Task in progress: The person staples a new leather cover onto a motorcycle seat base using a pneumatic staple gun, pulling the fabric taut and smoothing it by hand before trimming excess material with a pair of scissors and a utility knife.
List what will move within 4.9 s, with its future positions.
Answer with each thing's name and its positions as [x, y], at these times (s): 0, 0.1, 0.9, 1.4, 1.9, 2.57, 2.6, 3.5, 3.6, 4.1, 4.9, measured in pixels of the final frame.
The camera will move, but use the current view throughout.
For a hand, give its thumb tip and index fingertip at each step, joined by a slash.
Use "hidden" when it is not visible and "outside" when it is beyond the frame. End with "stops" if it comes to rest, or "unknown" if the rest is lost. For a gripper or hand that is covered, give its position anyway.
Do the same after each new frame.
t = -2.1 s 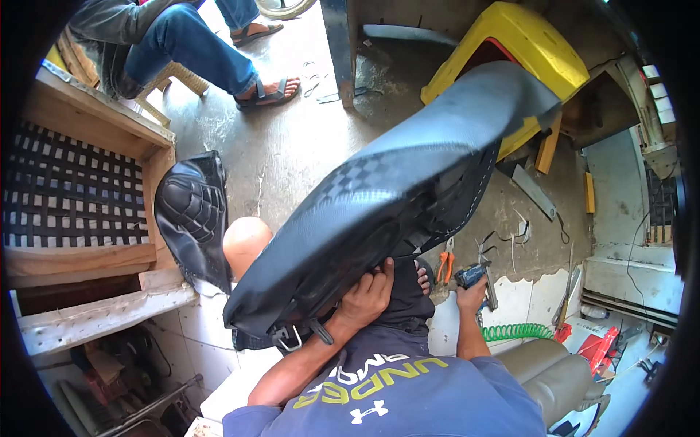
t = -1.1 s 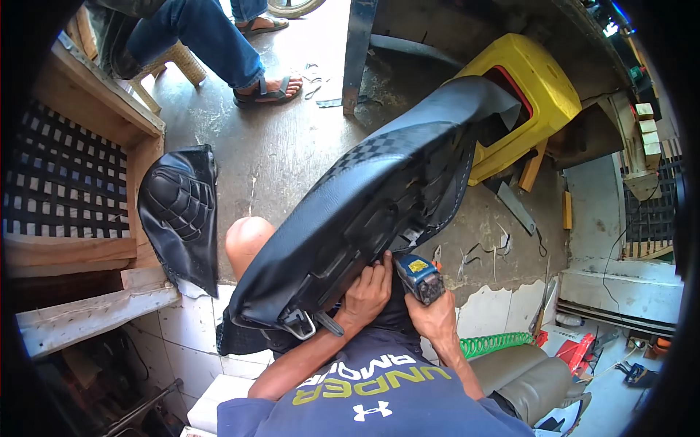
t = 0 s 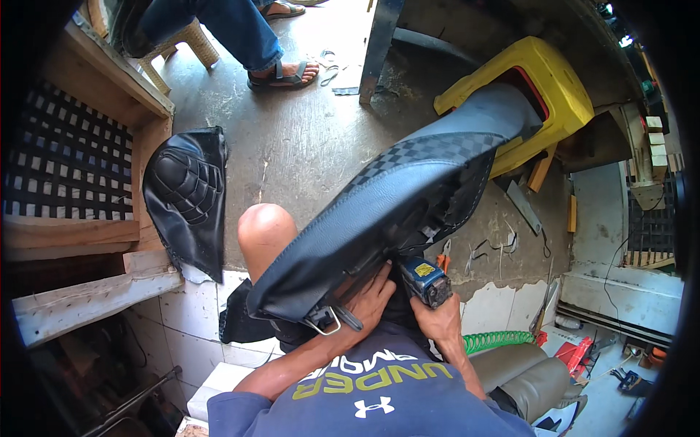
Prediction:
motorcycle seat with black leather cover: [385, 208] [385, 206] [384, 193] [417, 200] [382, 188] [344, 205] [349, 202] [408, 212] [413, 214] [413, 203] [401, 202]
blue pneumatic staple gun: [424, 280] [422, 283] [459, 295] [458, 299] stops
left hand: [375, 298]/[384, 288] [375, 298]/[385, 289] [392, 290]/[397, 278] [389, 329]/[403, 304] [332, 209]/[344, 202] [282, 215]/[329, 203] [292, 216]/[340, 204] [348, 212]/[380, 218] [355, 212]/[381, 228] [353, 228]/[380, 221] [343, 284]/[333, 226]
right hand: [414, 295]/[418, 293] [413, 299]/[417, 296] [448, 306]/[461, 299] [535, 182]/[518, 155] [426, 132]/[433, 95] [333, 343]/[346, 242] [338, 343]/[346, 234] [355, 273]/[369, 214] [358, 249]/[377, 211] [360, 290]/[357, 250] [303, 232]/[315, 197]

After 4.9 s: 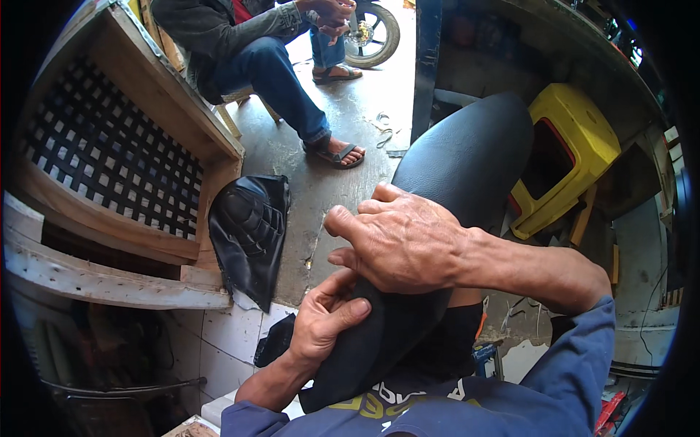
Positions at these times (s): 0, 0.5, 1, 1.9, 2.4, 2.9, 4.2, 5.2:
motorcycle seat with black leather cover: [421, 246] [421, 242] [431, 241] [396, 227] [405, 239] [411, 244] [413, 242] [409, 246]
blue pneumatic staple gun: [487, 358] [487, 358] [487, 358] [487, 358] [505, 323] [475, 304] [477, 292] [463, 312]
left hand: [367, 306]/[368, 263] [362, 304]/[368, 259] [364, 321]/[379, 268] [434, 329]/[444, 294] [436, 323]/[447, 288] [436, 320]/[448, 289] [438, 316]/[451, 286] [427, 336]/[424, 322]
right hand: [341, 261]/[355, 237] [346, 234]/[344, 192] [418, 321]/[444, 251] [491, 332]/[497, 327] [498, 340]/[499, 346] [484, 325]/[486, 301] [493, 316]/[497, 300] [471, 330]/[475, 317]

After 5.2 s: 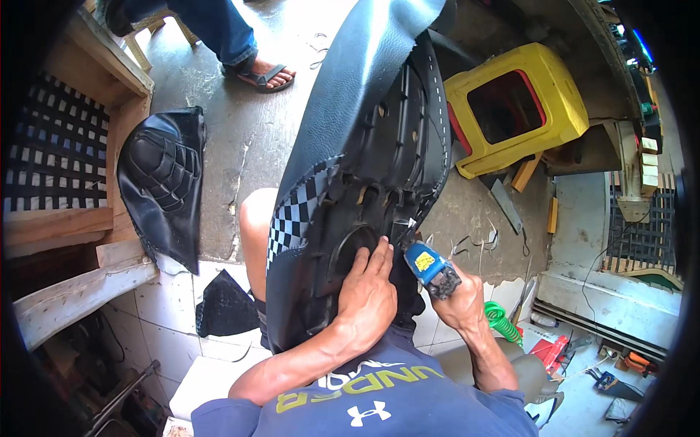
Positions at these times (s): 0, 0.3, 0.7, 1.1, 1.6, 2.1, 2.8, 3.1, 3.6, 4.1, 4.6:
motorcycle seat with black leather cover: [355, 186] [358, 180] [358, 184] [358, 178] [360, 172] [368, 148] [418, 153] [425, 145] [413, 130] [404, 121] [391, 213]
blue pneumatic staple gun: [431, 269] [435, 284] [417, 284] [432, 284] [448, 274] [444, 286] [444, 286] [444, 286] [444, 286] [444, 286] hidden
orange-handled scissors: hidden hidden hidden hidden hidden [618, 50] [618, 50] [618, 50] [618, 50] [618, 50] [590, 33]
left hand: [384, 290]/[378, 272] [385, 288]/[380, 277] [380, 298]/[375, 292] [374, 301]/[370, 295] [399, 278]/[404, 255] [421, 234]/[409, 222] [453, 257]/[448, 242] [458, 252]/[446, 241] [445, 205]/[430, 189] [426, 199]/[416, 176] [394, 313]/[394, 287]
right hand: [432, 282]/[436, 268] [433, 299]/[438, 283] [423, 300]/[429, 280] [435, 300]/[436, 284] [439, 291]/[455, 278] [450, 256]/[458, 248] [610, 47]/[625, 48] [600, 47]/[611, 47] unknown

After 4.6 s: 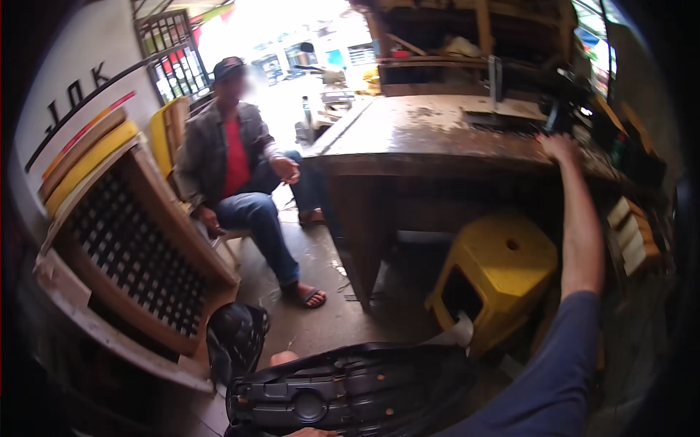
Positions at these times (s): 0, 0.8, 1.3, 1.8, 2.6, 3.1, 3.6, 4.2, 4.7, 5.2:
motorcycle seat with black leather cover: [350, 393] [335, 386] [335, 392] [334, 392] [325, 390] [333, 386] [329, 386] [327, 380] [340, 376] [340, 382]
orange-handled scissors: [540, 138] [535, 209] [398, 422] [382, 436] [386, 425] [397, 427] [385, 431] [412, 396] [426, 406] [425, 400]
left hand: outside [324, 429]/[325, 423] [340, 427]/[344, 426] [339, 427]/[344, 427] [343, 409]/[347, 406] [343, 421]/[346, 421] [339, 416]/[342, 416] [354, 411]/[368, 405] [374, 400]/[375, 399] [373, 411]/[375, 409]
right hand: [540, 133]/[554, 140] [536, 227]/[527, 223] [397, 429]/[399, 414] outside/[388, 429] [368, 436]/[390, 419] outside/[403, 420] outside/[393, 424] [393, 406]/[418, 399] [414, 418]/[434, 403] [419, 415]/[431, 397]

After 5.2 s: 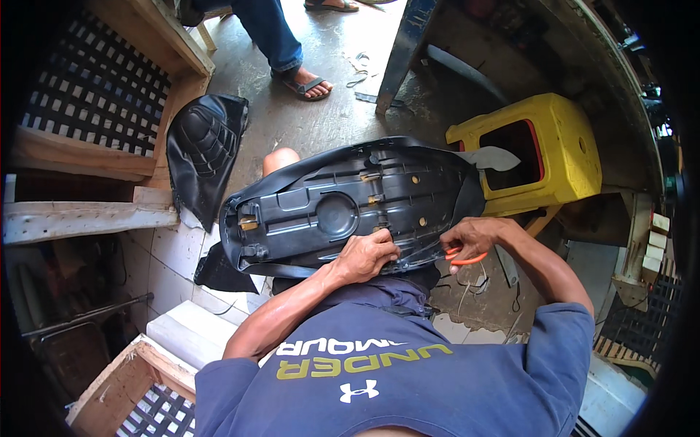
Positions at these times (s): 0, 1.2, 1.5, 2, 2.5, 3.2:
motorcycle seat with black leather cover: [355, 210] [349, 214] [349, 212] [351, 209] [359, 207] [345, 245]
orange-handled scissors: [451, 256] [423, 274] [420, 275] [419, 274] [528, 220] [584, 161]
left hand: [393, 257]/[396, 254] [379, 245]/[382, 240] [377, 243]/[380, 238] [373, 233]/[377, 228] [385, 269]/[394, 250] [334, 274]/[339, 257]
right hand: [450, 275]/[457, 253] [417, 289]/[432, 263] [415, 290]/[430, 264] [411, 290]/[431, 265] [526, 210]/[536, 210] [502, 207]/[501, 204]

